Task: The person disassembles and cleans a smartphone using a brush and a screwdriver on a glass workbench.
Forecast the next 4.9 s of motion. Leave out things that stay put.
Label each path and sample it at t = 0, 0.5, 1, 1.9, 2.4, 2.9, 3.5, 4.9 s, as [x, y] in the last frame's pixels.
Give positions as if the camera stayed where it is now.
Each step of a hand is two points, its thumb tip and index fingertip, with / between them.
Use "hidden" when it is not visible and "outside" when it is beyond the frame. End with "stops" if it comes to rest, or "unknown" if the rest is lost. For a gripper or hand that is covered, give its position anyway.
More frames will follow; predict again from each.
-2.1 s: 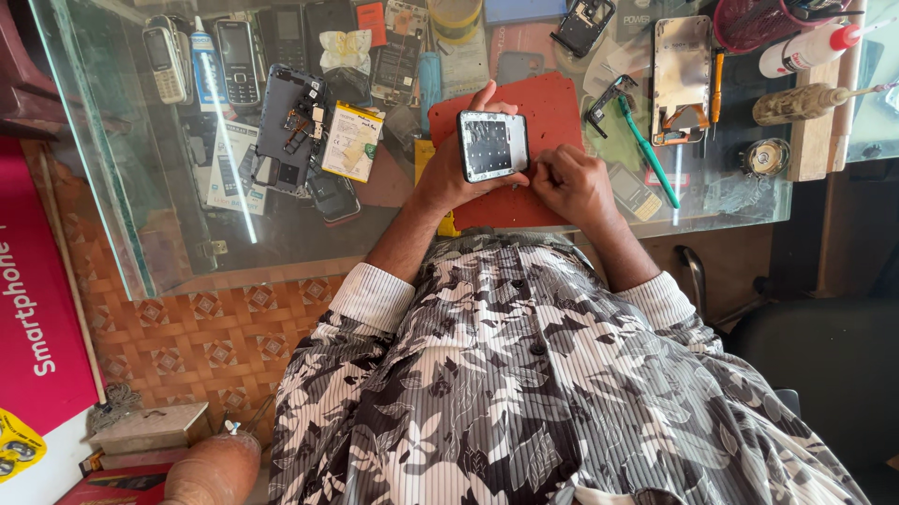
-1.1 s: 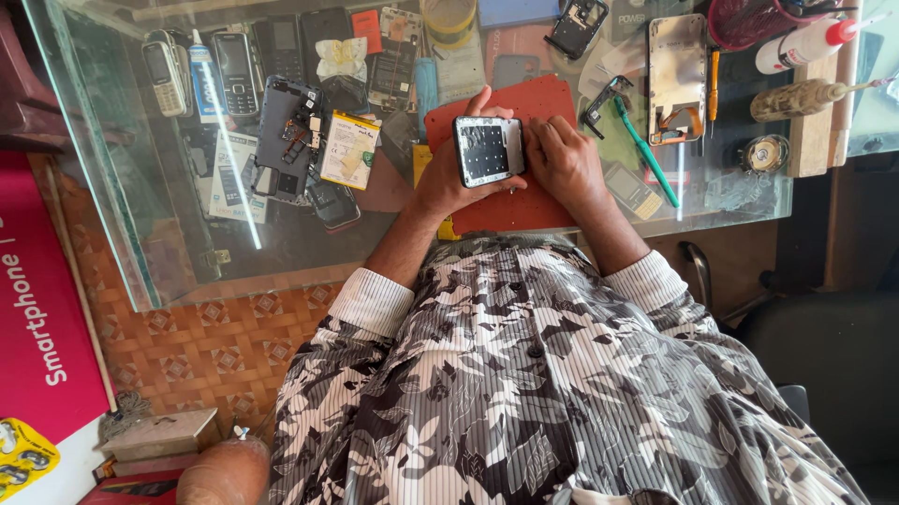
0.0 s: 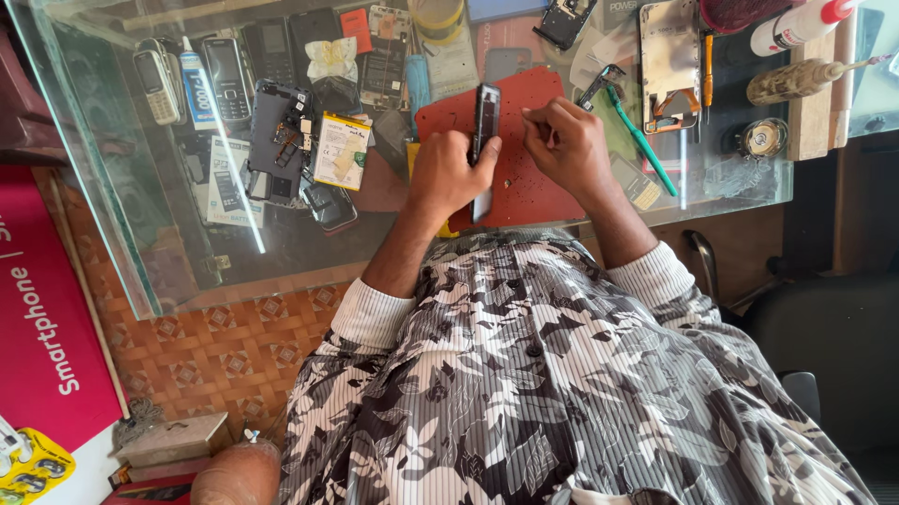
black and silver smartphone frame: [485, 147] [489, 154] [489, 154] [491, 153] [491, 153] [492, 153] [497, 150] [503, 150]
left hand: [494, 144]/[474, 170] [490, 126]/[484, 96] [490, 126]/[489, 111] [490, 126]/[490, 112] [491, 126]/[490, 112] [492, 126]/[488, 114] [499, 123]/[494, 109] [500, 141]/[488, 79]
right hand: [529, 122]/[531, 117] [513, 107]/[518, 102] [509, 107]/[513, 102] [511, 106]/[514, 102] [513, 106]/[522, 107] [512, 108]/[517, 103] [517, 127]/[526, 126] [517, 101]/[519, 95]

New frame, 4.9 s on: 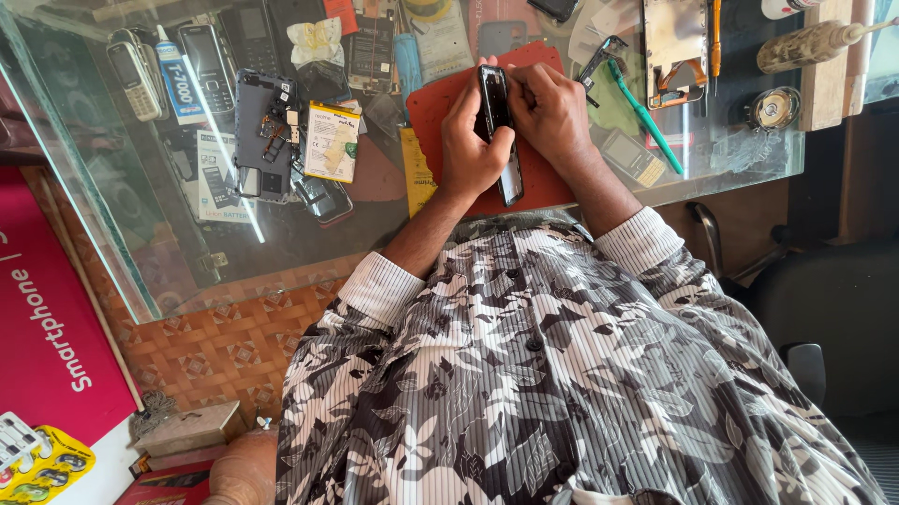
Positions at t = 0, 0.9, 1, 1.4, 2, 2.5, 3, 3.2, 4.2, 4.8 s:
right hand: [513, 80]/[515, 74] [514, 83]/[515, 75] [513, 84]/[516, 76] [517, 97]/[519, 92] [522, 99]/[523, 93] [518, 102]/[519, 97] [520, 122]/[522, 115] [522, 130]/[523, 121] [535, 182]/[530, 173] [546, 178]/[548, 174]

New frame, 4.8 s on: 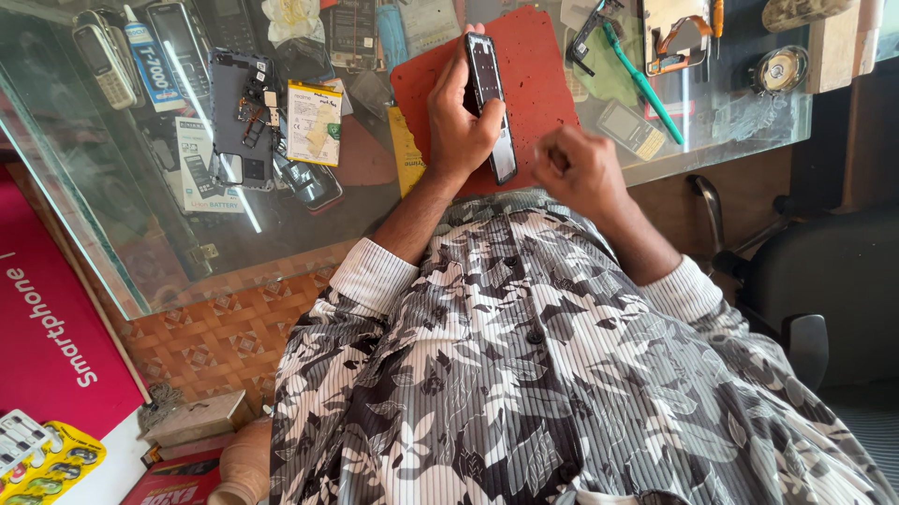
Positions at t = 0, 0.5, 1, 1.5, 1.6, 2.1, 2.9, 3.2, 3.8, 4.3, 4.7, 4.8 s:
small thin metal scraping tool: hidden hidden hidden hidden hidden hidden [526, 171] [533, 88] hidden hidden hidden hidden
right hand: [540, 153]/[542, 149] [507, 46]/[512, 40] [504, 51]/[510, 49] [509, 79]/[514, 74] [511, 89]/[517, 84] [521, 136]/[525, 131] [530, 180]/[531, 173] [538, 95]/[540, 92] [504, 53]/[508, 45] [506, 51]/[511, 48] [512, 81]/[517, 75] [513, 88]/[518, 82]

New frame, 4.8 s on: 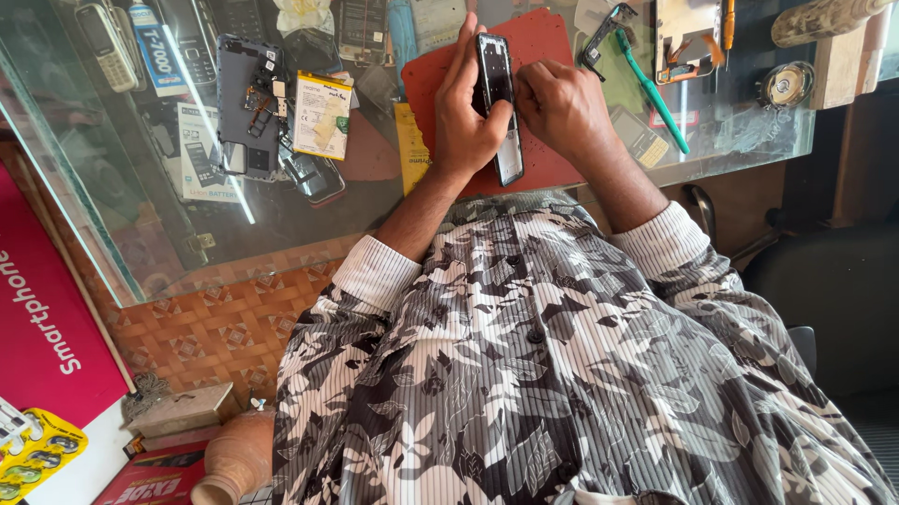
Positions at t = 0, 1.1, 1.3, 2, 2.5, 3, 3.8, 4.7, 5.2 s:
right hand: [521, 89]/[526, 83] [534, 185]/[537, 177] [532, 175]/[539, 170] [520, 77]/[526, 75] [513, 39]/[516, 36] [512, 51]/[514, 40] [521, 93]/[526, 88] [533, 177]/[537, 171] [533, 175]/[539, 170]

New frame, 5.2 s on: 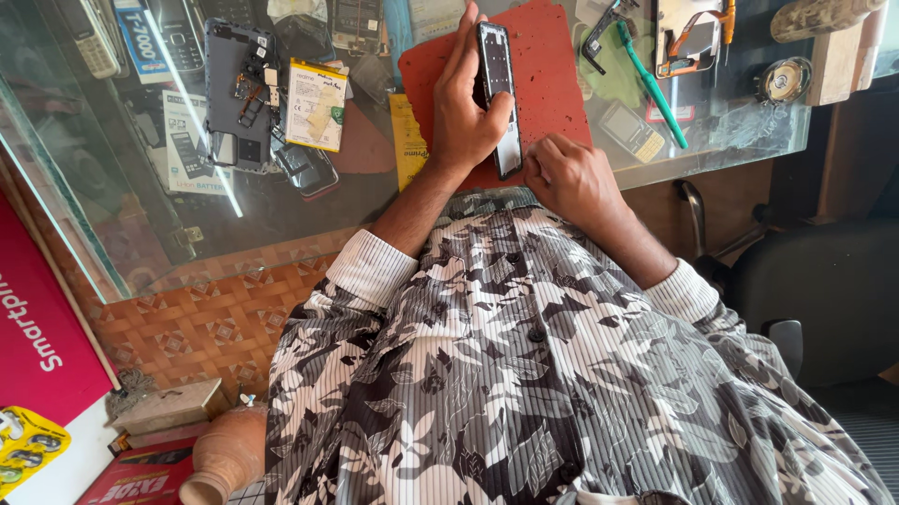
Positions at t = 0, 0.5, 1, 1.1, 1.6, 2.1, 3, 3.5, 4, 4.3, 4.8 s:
small thin metal scraping tool: hidden hidden hidden hidden hidden hidden hidden hidden [548, 109] [524, 37] hidden
right hand: [531, 167]/[537, 162] [523, 81]/[528, 78] [516, 27]/[523, 24] [516, 27]/[522, 23] [515, 42]/[515, 25] [517, 39]/[517, 29] [523, 84]/[529, 78] [528, 150]/[535, 145] [549, 116]/[550, 115] [527, 43]/[531, 43] [518, 42]/[523, 37]

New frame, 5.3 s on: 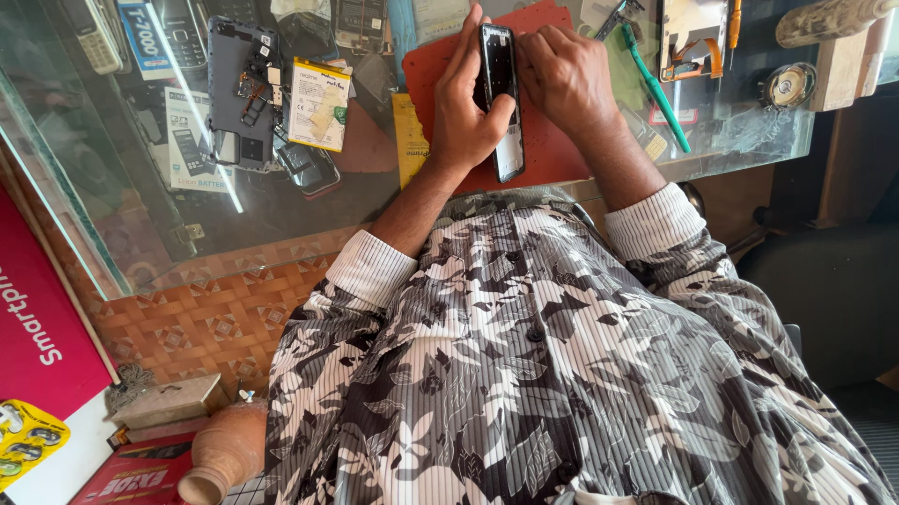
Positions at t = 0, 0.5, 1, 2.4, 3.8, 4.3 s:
right hand: [519, 53]/[525, 45] [526, 125]/[533, 118] [535, 180]/[539, 173] [522, 40]/[531, 41] [530, 134]/[537, 128] [536, 180]/[540, 173]

